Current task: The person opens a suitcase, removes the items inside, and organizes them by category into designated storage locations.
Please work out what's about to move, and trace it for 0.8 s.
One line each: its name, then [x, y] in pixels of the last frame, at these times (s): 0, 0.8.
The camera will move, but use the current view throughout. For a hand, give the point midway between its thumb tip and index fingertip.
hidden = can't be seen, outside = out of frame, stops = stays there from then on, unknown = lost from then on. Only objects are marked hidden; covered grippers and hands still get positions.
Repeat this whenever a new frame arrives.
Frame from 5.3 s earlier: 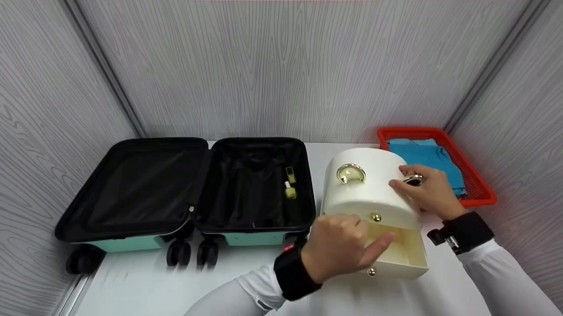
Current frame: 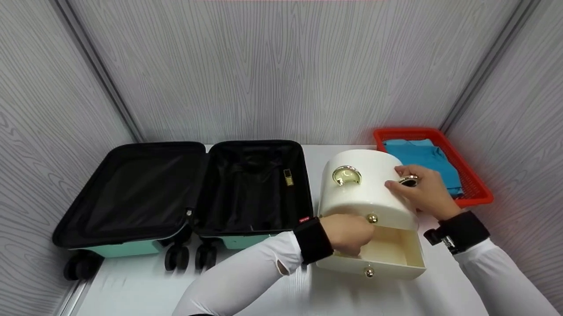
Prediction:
left hand: [353, 244] [362, 279]

